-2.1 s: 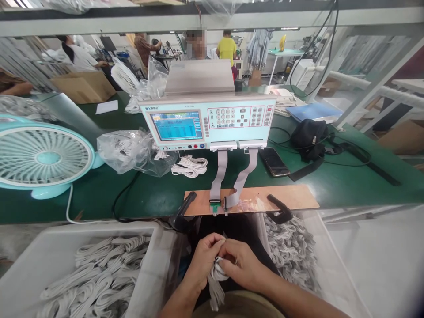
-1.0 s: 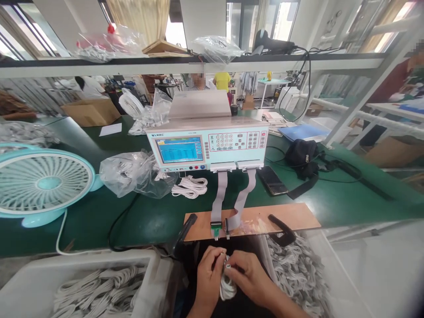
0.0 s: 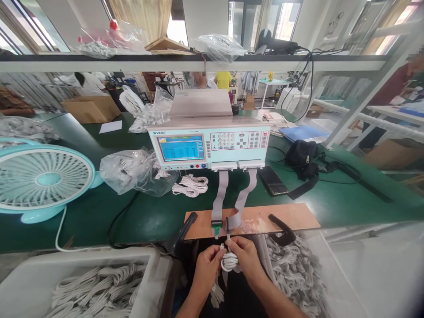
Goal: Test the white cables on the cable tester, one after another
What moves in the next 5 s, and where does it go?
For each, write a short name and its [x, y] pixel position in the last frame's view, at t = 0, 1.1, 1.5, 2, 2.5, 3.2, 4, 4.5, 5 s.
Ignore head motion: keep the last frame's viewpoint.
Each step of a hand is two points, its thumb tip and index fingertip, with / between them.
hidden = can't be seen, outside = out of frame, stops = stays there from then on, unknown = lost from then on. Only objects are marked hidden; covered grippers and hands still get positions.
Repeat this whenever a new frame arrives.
coiled white cable: [229, 261] [228, 263] [229, 262] [229, 263] [230, 263] [231, 260] [231, 260] [230, 257] [251, 278]
coiled white cable: [217, 295] [206, 291] [206, 294] [206, 294] [208, 292] [219, 286] [219, 284] [222, 296] [227, 309]
left hand: [225, 249]/[227, 256] [222, 249]/[221, 262] [222, 250]/[222, 263] [222, 250]/[221, 264] [222, 249]/[223, 262] [218, 243]/[221, 250] [218, 242]/[220, 252] [219, 237]/[218, 250] [224, 252]/[229, 259]
right hand: [228, 241]/[227, 249] [226, 241]/[226, 248] [227, 241]/[227, 248] [226, 241]/[226, 248] [227, 242]/[226, 246] [228, 240]/[223, 241] [228, 241]/[224, 243] unknown

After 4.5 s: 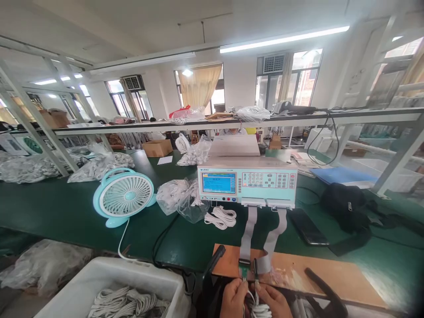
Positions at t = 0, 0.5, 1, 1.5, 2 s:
coiled white cable: [260, 310] outside hidden hidden hidden
left hand: [248, 279]/[246, 298] [254, 299]/[259, 314] [266, 312]/[265, 306] outside outside

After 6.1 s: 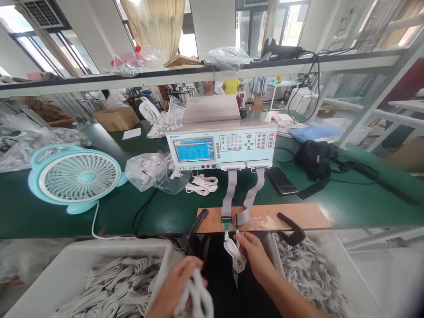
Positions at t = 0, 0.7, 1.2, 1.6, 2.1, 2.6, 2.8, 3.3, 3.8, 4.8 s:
coiled white cable: [235, 254] [241, 276] hidden hidden hidden hidden hidden hidden hidden hidden
coiled white cable: [201, 297] [244, 297] [259, 293] [255, 294] [240, 300] [241, 270] [235, 277] [240, 257] [241, 261] [235, 253]
coiled white cable: [185, 300] [230, 294] [234, 306] [238, 317] [232, 296] [227, 279] [225, 279] [229, 281] [227, 266] hidden
left hand: [193, 259]/[199, 265] [238, 251]/[237, 261] [255, 284]/[257, 270] [245, 280]/[246, 277] [239, 264]/[238, 275] [232, 251]/[229, 256] [231, 250]/[231, 251] [234, 254]/[233, 243] [231, 239]/[232, 248] [229, 231]/[231, 242]
right hand: [238, 235]/[236, 242] [244, 250]/[249, 261] [263, 278]/[258, 275] [256, 278]/[254, 285] [249, 289]/[241, 287] [248, 254]/[241, 260] [243, 272]/[234, 272] [239, 238]/[239, 244] [238, 233]/[238, 242] [237, 234]/[233, 238]

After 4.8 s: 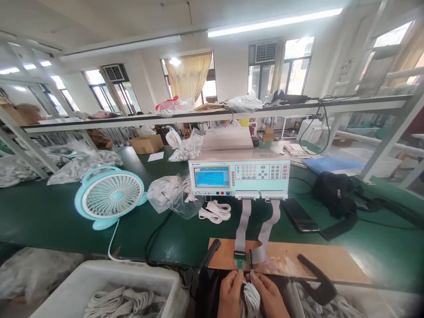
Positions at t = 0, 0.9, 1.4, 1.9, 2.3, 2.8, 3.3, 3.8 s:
coiled white cable: [250, 299] outside hidden hidden hidden hidden hidden hidden
coiled white cable: hidden outside outside outside outside [255, 305] [253, 298] [254, 300]
left hand: [244, 269]/[246, 284] [241, 277]/[248, 295] [262, 293]/[266, 290] [260, 312]/outside [249, 298]/[246, 305] [249, 284]/[248, 287] [245, 281]/[248, 296] [242, 276]/[242, 294]
right hand: [252, 275]/[248, 279] [266, 295]/[273, 312] outside/[265, 313] outside outside [256, 278]/[255, 290] [253, 274]/[252, 284] [253, 272]/[253, 283]

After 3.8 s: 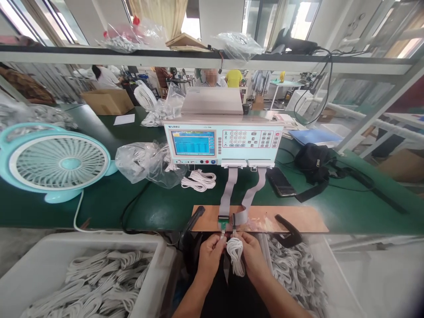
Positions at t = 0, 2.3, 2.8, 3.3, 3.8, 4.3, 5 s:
coiled white cable: hidden hidden [221, 281] [237, 296] [241, 307] [238, 267] [238, 259]
coiled white cable: hidden hidden [202, 278] [214, 296] outside [219, 291] [207, 282]
left hand: [225, 237]/[224, 250] outside [220, 264]/[226, 238] [223, 268]/[226, 252] [238, 281]/[238, 273] [234, 250]/[232, 256] [230, 245]/[230, 256]

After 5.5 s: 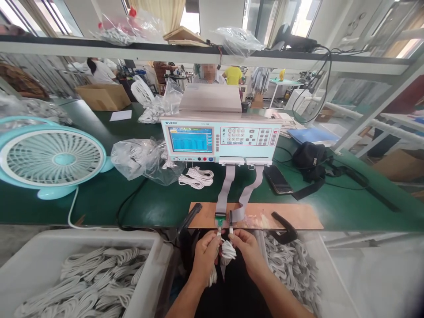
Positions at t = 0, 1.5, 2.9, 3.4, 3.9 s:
coiled white cable: [228, 252] [266, 280] hidden hidden hidden
coiled white cable: [212, 276] [227, 282] [232, 252] stops
left hand: [222, 235]/[223, 245] [226, 245]/[231, 245] [224, 238]/[224, 241] [225, 238]/[228, 247] [221, 234]/[225, 240]
right hand: [231, 234]/[233, 242] [257, 254]/[262, 263] [235, 236]/[233, 241] [232, 233]/[233, 240] [232, 233]/[231, 240]

